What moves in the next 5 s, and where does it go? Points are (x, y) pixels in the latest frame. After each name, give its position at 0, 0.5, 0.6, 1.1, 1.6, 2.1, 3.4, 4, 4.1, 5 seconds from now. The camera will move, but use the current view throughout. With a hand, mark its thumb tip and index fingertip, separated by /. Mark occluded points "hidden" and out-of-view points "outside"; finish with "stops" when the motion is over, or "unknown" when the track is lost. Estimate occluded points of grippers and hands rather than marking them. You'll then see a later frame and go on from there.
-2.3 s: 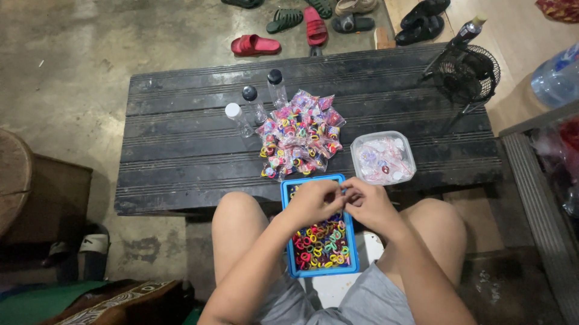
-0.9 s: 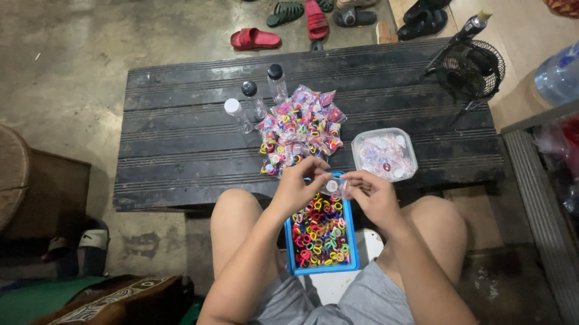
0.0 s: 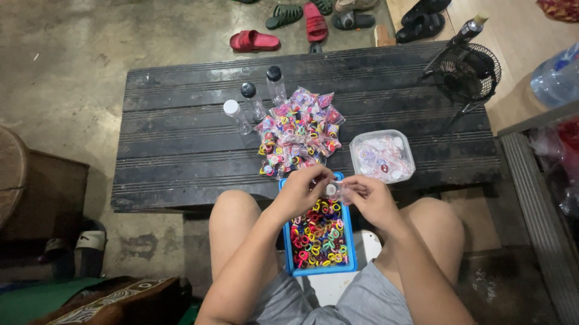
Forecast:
left hand: (328, 181)/(331, 180) (348, 207)/(353, 177) (345, 204)/(351, 179) (340, 205)/(347, 177) (341, 204)/(347, 177) (336, 193)/(337, 170) (334, 196)/(335, 176) (333, 192)/(332, 174) (333, 193)/(332, 174) (343, 196)/(344, 174)
right hand: (343, 191)/(338, 182) (349, 192)/(344, 192) (348, 192)/(345, 194) (350, 189)/(344, 183) (349, 190)/(344, 182) (348, 179)/(344, 190) (319, 232)/(326, 229) (345, 197)/(340, 189) (347, 184)/(349, 180) (339, 191)/(340, 177)

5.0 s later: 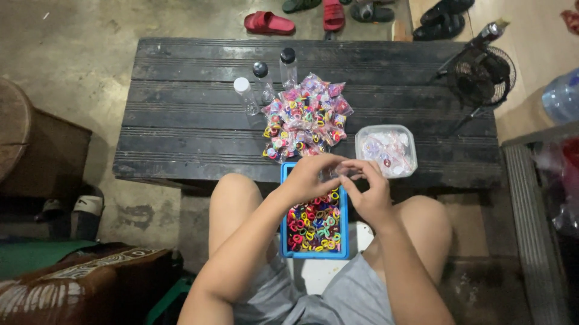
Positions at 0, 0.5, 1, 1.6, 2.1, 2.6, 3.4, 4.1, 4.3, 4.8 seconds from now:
small clear plastic bag: (335, 172) (338, 163) (327, 177) (337, 167) (331, 165) (339, 177) (360, 196) (334, 228) (334, 235) (333, 237)
left hand: (345, 182)/(348, 160) (343, 174)/(346, 151) (330, 183)/(332, 172) (334, 168)/(325, 168) (335, 169)/(331, 166) (340, 180)/(334, 180) (324, 222)/(319, 212) (311, 229)/(313, 219) (309, 225)/(310, 219) (315, 230)/(312, 224)
right hand: (341, 176)/(344, 163) (341, 166)/(344, 157) (337, 181)/(335, 175) (337, 178)/(345, 150) (329, 180)/(333, 160) (329, 186)/(331, 165) (351, 204)/(358, 191) (322, 240)/(333, 221) (325, 243)/(337, 225) (315, 242)/(324, 229)

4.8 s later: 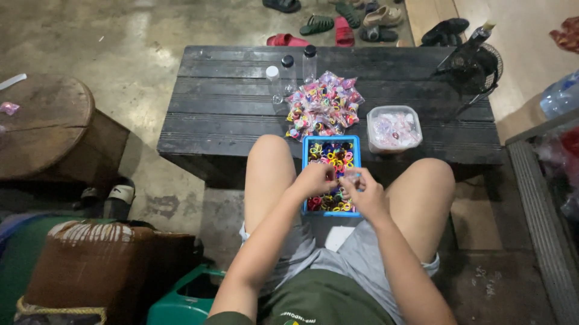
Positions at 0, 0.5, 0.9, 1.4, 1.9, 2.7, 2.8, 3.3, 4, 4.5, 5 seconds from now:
small clear plastic bag: (352, 178) (352, 173) (347, 173) (349, 176) (347, 176) (344, 175) (344, 174) (346, 172) (346, 177) (342, 189) (344, 183)
left hand: (335, 183)/(332, 180) (343, 162)/(344, 157) (343, 164)/(342, 159) (346, 172)/(343, 173) (343, 173)/(344, 171) (340, 174)/(343, 172) (336, 171)/(337, 166) (332, 185)/(330, 183) (328, 191)/(327, 189) (332, 179)/(334, 174) (342, 174)/(340, 167)
right hand: (337, 181)/(344, 172) (343, 177)/(347, 166) (341, 176)/(344, 165) (342, 179)/(343, 167) (341, 180)/(343, 169) (340, 180)/(343, 170) (339, 178)/(343, 169) (338, 175)/(345, 168) (336, 177)/(342, 174) (334, 192)/(340, 185) (338, 186)/(344, 178)

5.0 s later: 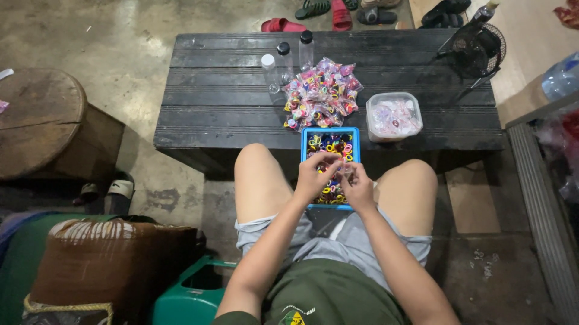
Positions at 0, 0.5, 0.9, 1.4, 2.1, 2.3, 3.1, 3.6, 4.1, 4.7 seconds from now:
left hand: (343, 163)/(341, 156) (343, 167)/(339, 165) (345, 172)/(345, 170) (342, 173)/(343, 171) (335, 173)/(333, 172) (337, 179)/(335, 179) (328, 180)/(327, 174) (329, 182)/(326, 174) (325, 182)/(322, 181) (323, 179)/(321, 176)
right hand: (340, 175)/(345, 166) (343, 178)/(343, 166) (343, 175)/(342, 166) (339, 175)/(339, 169) (338, 185)/(338, 167) (335, 186)/(330, 168) (337, 173)/(347, 159) (335, 174)/(343, 163) stops

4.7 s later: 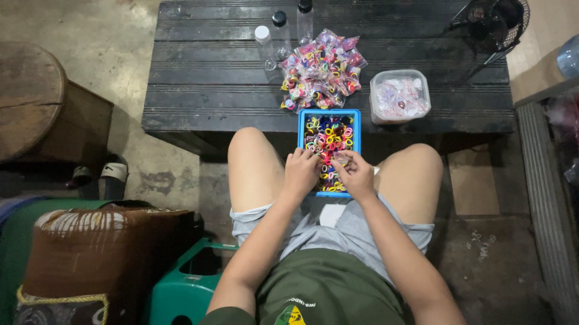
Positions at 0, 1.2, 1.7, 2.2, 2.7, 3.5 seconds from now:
left hand: (321, 166)/(319, 163) (336, 155)/(336, 151) (337, 160)/(337, 159) (337, 164)/(336, 161) (334, 161)/(336, 160) (331, 156)/(328, 149)

